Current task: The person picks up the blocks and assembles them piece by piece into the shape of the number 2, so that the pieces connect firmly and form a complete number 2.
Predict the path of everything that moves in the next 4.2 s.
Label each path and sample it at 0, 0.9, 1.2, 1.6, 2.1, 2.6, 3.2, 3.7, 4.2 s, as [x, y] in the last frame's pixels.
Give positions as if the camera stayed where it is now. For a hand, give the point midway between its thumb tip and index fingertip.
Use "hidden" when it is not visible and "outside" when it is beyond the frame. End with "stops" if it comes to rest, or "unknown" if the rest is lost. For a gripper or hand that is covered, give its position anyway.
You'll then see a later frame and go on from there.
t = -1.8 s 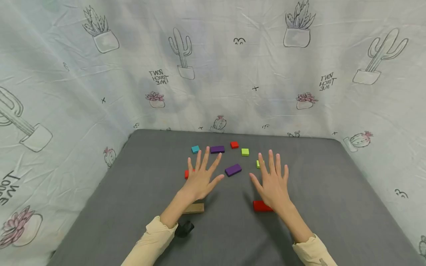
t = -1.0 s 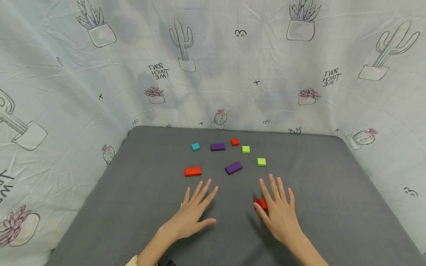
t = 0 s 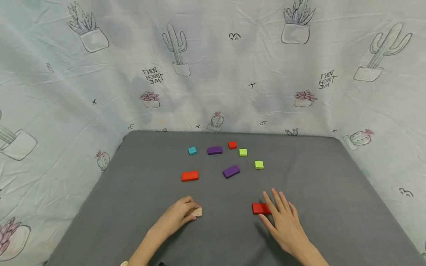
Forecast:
plain wooden rectangular block: [194, 212] [201, 207] stops
long red block: [262, 208] [262, 208] [262, 208] [262, 208] [263, 213] [264, 204] [253, 196] [243, 195] [232, 196]
left hand: [197, 216] [205, 212] [205, 213] stops
right hand: [260, 205] [260, 208] [260, 210] [259, 212] [257, 217] [257, 207] [247, 199] [236, 198] [226, 200]

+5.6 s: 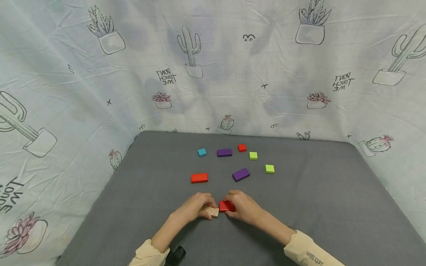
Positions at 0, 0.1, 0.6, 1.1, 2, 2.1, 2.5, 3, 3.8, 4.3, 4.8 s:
orange-red rectangular block: [199, 178] [199, 178] [199, 178] [199, 178] [199, 178] [199, 178] [199, 178] [199, 178] [200, 178] [201, 181] [211, 176]
left hand: [212, 217] [212, 218] [212, 217] [212, 217] [211, 211] [211, 212] [210, 212] [210, 214] [199, 184] [200, 179] [208, 174]
right hand: [222, 210] [221, 210] [217, 212] [217, 216] [216, 218] stops

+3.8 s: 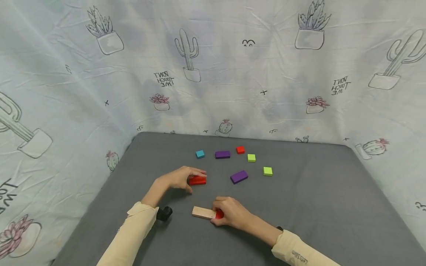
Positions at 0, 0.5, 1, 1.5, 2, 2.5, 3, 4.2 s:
orange-red rectangular block: [198, 180] [199, 183] [209, 178] [213, 180] [211, 185] [205, 193] [206, 197] [208, 200]
left hand: [197, 186] [198, 181] [206, 176] [209, 177] [207, 184] [203, 191] [207, 194] [206, 198]

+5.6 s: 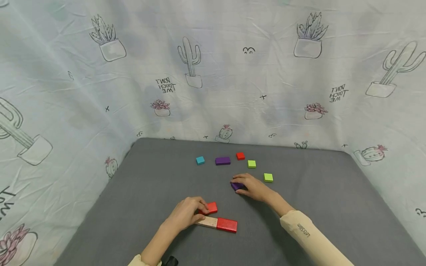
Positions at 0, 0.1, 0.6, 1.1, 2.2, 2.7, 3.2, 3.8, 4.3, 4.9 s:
purple rectangular block: [238, 186] [239, 186] [238, 186] [240, 180] [227, 188] [222, 191] [220, 192] [216, 195] [215, 198] [213, 197]
right hand: [231, 188] [232, 188] [231, 187] [235, 183] [221, 191] [217, 194] [215, 195] [211, 199] stops

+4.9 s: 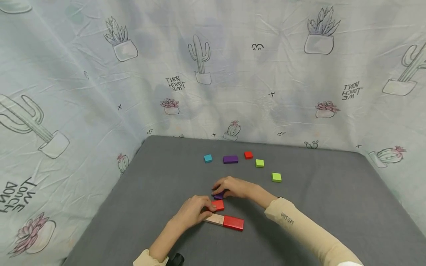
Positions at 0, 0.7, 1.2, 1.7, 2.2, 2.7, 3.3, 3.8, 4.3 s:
purple rectangular block: [220, 195] [223, 191] [225, 191] stops
lime green square block: [277, 177] [277, 177] [277, 177] [274, 174] [273, 177] [258, 161] [239, 152] [229, 171] [226, 174]
left hand: [212, 215] [210, 210] stops
right hand: [215, 198] [218, 195] [220, 195] [270, 177] [273, 180] [257, 165] [236, 156] [228, 173] [227, 175]

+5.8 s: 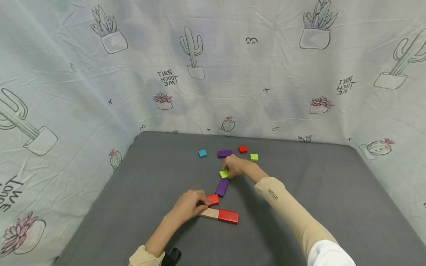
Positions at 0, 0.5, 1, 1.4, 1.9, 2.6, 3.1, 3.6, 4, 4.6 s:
lime green square block: [254, 157] [254, 157] [253, 156] [254, 157] [259, 145] [243, 136] [235, 135] [229, 141] [225, 153] [220, 164]
right hand: [223, 175] [223, 175] [248, 158] [252, 158] [258, 147] [241, 137] [233, 136] [225, 142] [221, 155] [216, 165]

